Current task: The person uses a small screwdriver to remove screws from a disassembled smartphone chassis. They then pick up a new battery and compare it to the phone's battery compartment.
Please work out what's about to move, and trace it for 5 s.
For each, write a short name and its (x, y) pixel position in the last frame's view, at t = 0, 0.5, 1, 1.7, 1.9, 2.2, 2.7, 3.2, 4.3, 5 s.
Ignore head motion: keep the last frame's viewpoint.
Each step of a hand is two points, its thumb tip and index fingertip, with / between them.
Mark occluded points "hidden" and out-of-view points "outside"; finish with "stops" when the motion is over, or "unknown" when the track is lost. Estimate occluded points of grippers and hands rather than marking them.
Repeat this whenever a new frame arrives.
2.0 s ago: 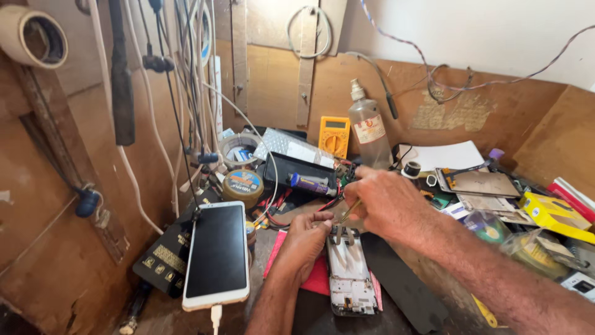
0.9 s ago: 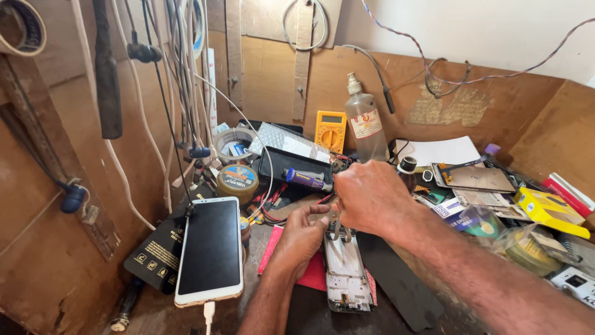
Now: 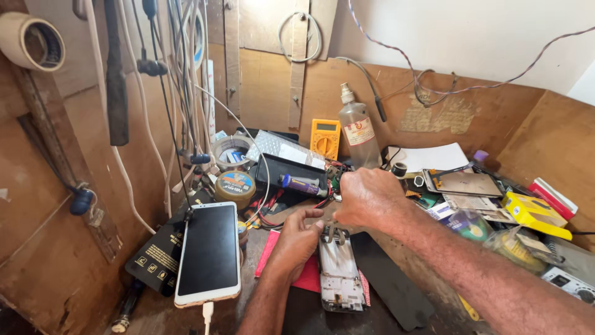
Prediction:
small yellow screwdriver: (390, 228) (422, 229) (432, 247) (455, 232) (464, 234) (430, 236) (410, 231) (400, 228) (372, 210) (347, 209)
left hand: (323, 224)/(321, 213) (320, 220)/(323, 214) (322, 226)/(323, 214) (321, 227)/(322, 215) (324, 226)/(323, 214) (327, 230)/(325, 215) (324, 230)/(322, 215) (325, 232)/(323, 213) (330, 231)/(334, 217) (331, 234)/(332, 216)
right hand: (344, 213)/(357, 200) (421, 233)/(429, 232) (433, 259)/(443, 256) (432, 237)/(456, 235) (453, 239)/(461, 236) (423, 244)/(427, 243) (402, 243)/(403, 240) (391, 239)/(396, 236) (361, 222)/(362, 224) (341, 223)/(346, 223)

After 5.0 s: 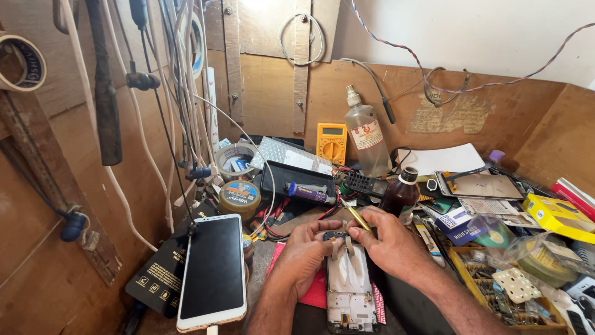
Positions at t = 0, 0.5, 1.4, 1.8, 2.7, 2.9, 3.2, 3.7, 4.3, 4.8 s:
small yellow screwdriver: (358, 217) (360, 219) (388, 211) (410, 215) (385, 216) (386, 219) (385, 224) (383, 226) (379, 226) (362, 215)
right hand: (352, 232)/(357, 231) (350, 233)/(351, 231) (394, 218)/(394, 209) (397, 215)/(393, 209) (379, 218)/(396, 188) (378, 224)/(393, 197) (376, 230)/(392, 204) (375, 232)/(389, 205) (372, 232)/(385, 206) (354, 219)/(363, 198)

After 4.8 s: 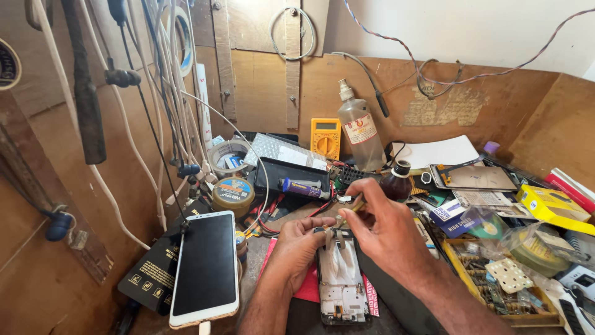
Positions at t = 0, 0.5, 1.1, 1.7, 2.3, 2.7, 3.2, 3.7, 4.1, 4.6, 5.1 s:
small yellow screwdriver: (353, 208) (348, 203) (337, 216) (341, 213) (344, 217) (344, 218) (355, 205) (347, 209) (343, 224) (338, 227) hidden
left hand: (330, 235)/(335, 219) (331, 234)/(334, 219) (328, 238)/(330, 222) (328, 239)/(332, 222) (329, 240)/(330, 222) (329, 239)/(330, 221) (327, 237)/(327, 219) (329, 236)/(327, 215) (329, 238)/(327, 217) (329, 239)/(326, 217) (330, 239)/(325, 212)
right hand: (345, 213)/(354, 192) (342, 207)/(352, 188) (339, 208)/(351, 199) (344, 212)/(346, 199) (346, 212)/(361, 204) (347, 212)/(360, 204) (346, 219)/(352, 199) (347, 217)/(351, 204) (347, 217)/(364, 211) (345, 223)/(352, 212) (342, 228)/(351, 217)

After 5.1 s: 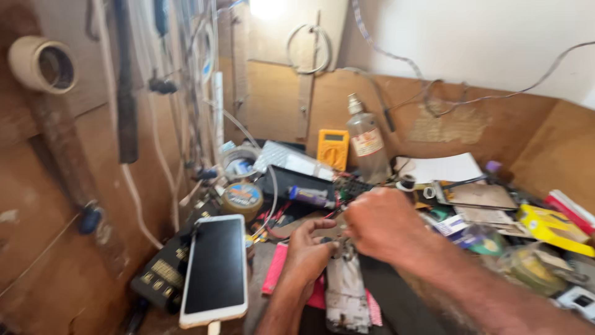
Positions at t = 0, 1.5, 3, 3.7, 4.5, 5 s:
small yellow screwdriver: hidden (460, 256) (466, 271) stops
disassembled smartphone chassis: (346, 287) (340, 273) (317, 211) (353, 225) (336, 215) (322, 216)
black Super X screen protector card: (395, 296) (395, 296) (368, 189) (390, 221) (382, 195) (365, 187)
left hand: (338, 247)/(334, 222) (332, 231)/(336, 228) (286, 177)/(282, 172) (341, 239)/(353, 227) (315, 252)/(326, 209) (313, 200)/(307, 191)
right hand: (351, 237)/(360, 227) (466, 269)/(482, 257) (367, 270)/(361, 262) (402, 201)/(352, 225) (373, 218)/(367, 213) (354, 220)/(351, 214)

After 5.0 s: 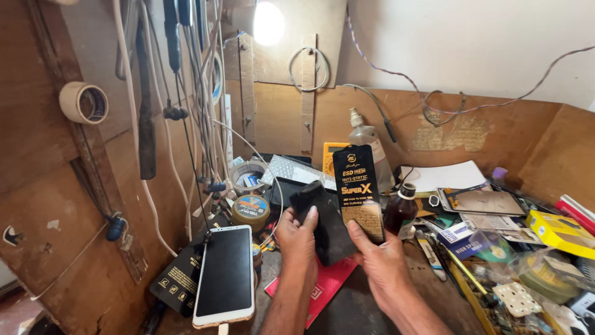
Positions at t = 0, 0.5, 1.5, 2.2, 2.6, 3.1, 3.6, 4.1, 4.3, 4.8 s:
disassembled smartphone chassis: (324, 223) (324, 234) (324, 239) (327, 241) (332, 236) (324, 236) (323, 238) stops
black Super X screen protector card: (359, 194) (359, 206) (369, 211) (372, 218) (383, 211) (364, 214) (363, 217) (363, 225) (360, 222) (354, 223)
dark brown bottle: (400, 212) (400, 212) (400, 212) (400, 212) (400, 212) (400, 212) (401, 212) (404, 201) (390, 214) (371, 222)
left hand: (315, 208)/(309, 200) (308, 215)/(309, 211) (309, 219)/(308, 216) (313, 221)/(311, 218) (312, 206)/(322, 206) (291, 212)/(326, 207) (290, 220)/(319, 211) (291, 223)/(318, 214) stops
right hand: (354, 226)/(351, 221) (353, 245)/(359, 245) (350, 254)/(355, 253) (353, 257)/(358, 256) (363, 251)/(368, 252) (386, 230)/(393, 232) (395, 218)/(420, 200) (396, 220)/(408, 186) (404, 231)/(384, 191) (393, 225)/(360, 204)

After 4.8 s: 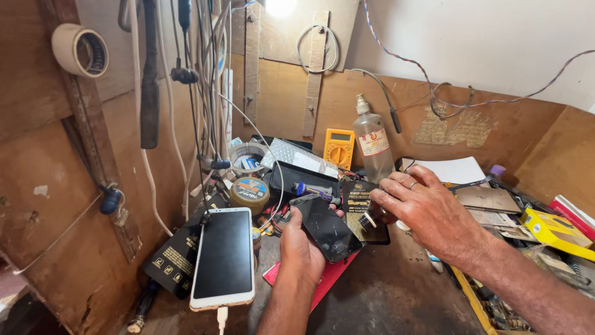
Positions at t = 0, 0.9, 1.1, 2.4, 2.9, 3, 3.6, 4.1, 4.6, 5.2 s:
disassembled smartphone chassis: (325, 228) (324, 228) (324, 228) (322, 226) (314, 222) (313, 223) (316, 224) (321, 229) stops
black Super X screen protector card: (361, 210) (359, 211) (359, 210) (361, 210) (352, 202) (352, 203) (360, 203) (368, 204) (379, 206) (377, 210)
dark brown bottle: (386, 210) (384, 217) (385, 216) (401, 194) (405, 205) (403, 207) (413, 202) stops
left hand: (291, 207)/(321, 201) (290, 207)/(320, 201) (289, 207)/(319, 201) (289, 207)/(318, 200) (281, 202)/(306, 194) (281, 202)/(307, 193) (283, 202)/(319, 195) (288, 203)/(324, 198) (287, 205)/(322, 199) (294, 199)/(332, 199)
right hand: (404, 215)/(372, 191) (393, 216)/(372, 196) (391, 215)/(372, 195) (401, 214)/(398, 173) (391, 212)/(405, 197) (389, 213)/(405, 196) (377, 218)/(370, 231) (356, 229)/(355, 235) (358, 237)/(356, 239) (357, 244)/(351, 231)

